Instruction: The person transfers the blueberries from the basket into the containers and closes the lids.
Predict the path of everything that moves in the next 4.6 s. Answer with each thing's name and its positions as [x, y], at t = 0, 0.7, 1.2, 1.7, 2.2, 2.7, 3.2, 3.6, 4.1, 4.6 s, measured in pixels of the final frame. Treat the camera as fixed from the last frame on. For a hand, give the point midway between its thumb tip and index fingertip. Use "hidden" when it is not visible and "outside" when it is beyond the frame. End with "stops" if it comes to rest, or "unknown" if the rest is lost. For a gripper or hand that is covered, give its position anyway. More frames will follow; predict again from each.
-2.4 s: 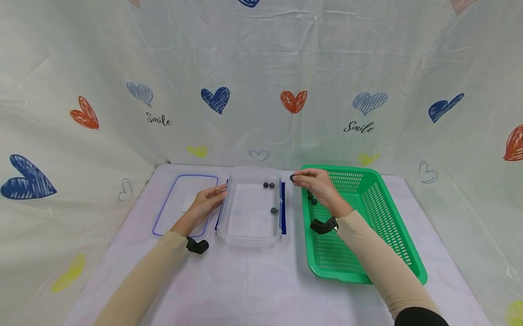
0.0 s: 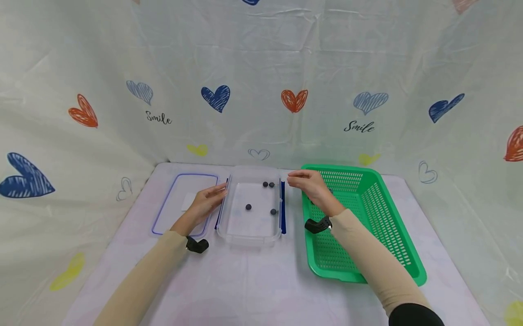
dark blueberry: [314, 201] [314, 201] [314, 201] [314, 201] [314, 201] [314, 201] [314, 202] [315, 199] [312, 188] [307, 179]
right hand: [287, 177] [304, 177] [312, 184] [314, 190] [315, 197] [312, 202] [312, 203] [315, 199] [313, 188] [306, 179]

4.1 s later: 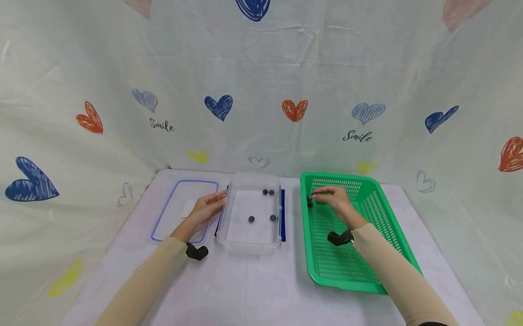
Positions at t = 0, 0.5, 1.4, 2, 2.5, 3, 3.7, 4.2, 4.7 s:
dark blueberry: [312, 195] [307, 185] [278, 195] [236, 215] stops
right hand: [312, 195] [305, 186] [275, 196] [265, 203] [277, 194] [300, 184] [316, 187] [315, 194] [312, 199]

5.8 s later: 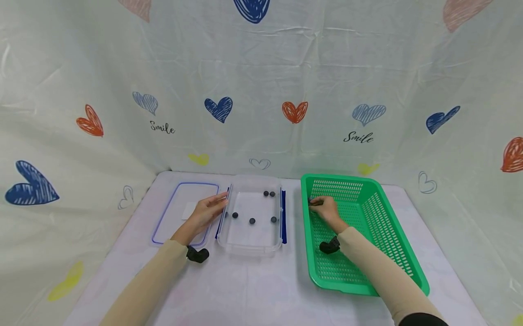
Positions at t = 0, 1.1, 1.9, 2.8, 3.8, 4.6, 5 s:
dark blueberry: [311, 205] [317, 201] [320, 190] [301, 186] [282, 189] [243, 205] [243, 205]
right hand: [309, 207] [317, 203] [319, 191] [301, 187] [280, 190] [270, 199] [273, 196]

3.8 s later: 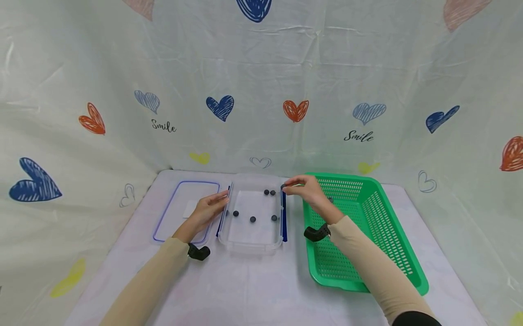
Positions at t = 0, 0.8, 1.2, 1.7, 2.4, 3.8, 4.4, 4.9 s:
dark blueberry: [283, 187] [244, 203] stops
right hand: [281, 188] [271, 197] [274, 195] [291, 187] [312, 187] [331, 195] [332, 197] [330, 199]

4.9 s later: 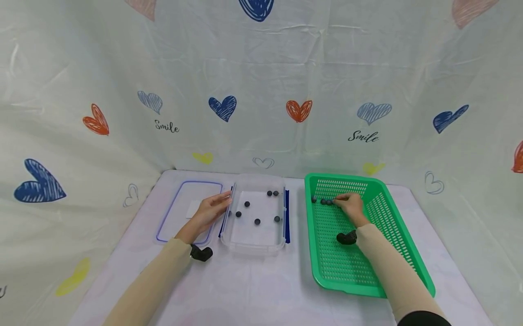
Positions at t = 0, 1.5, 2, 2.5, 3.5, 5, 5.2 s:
lighter blue blueberry: [334, 202] [342, 198] [341, 195] [340, 191] [328, 185] [292, 178] [287, 177]
right hand: [334, 201] [341, 196] [342, 193] [340, 189] [328, 183] [293, 176] [289, 176]

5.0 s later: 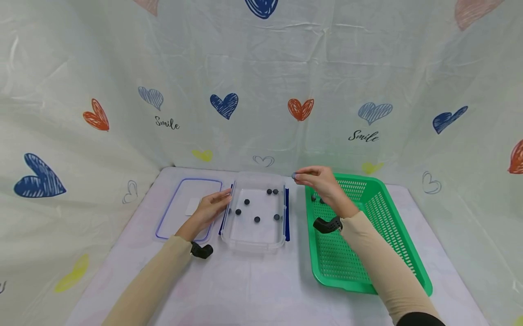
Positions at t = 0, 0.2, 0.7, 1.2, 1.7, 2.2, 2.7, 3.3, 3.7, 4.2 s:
lighter blue blueberry: [294, 176] [290, 175] [283, 177] [278, 178] [274, 182] [254, 206] stops
right hand: [294, 174] [290, 174] [282, 175] [277, 178] [273, 182] [270, 183] [281, 179] [300, 177] [312, 179] [322, 182]

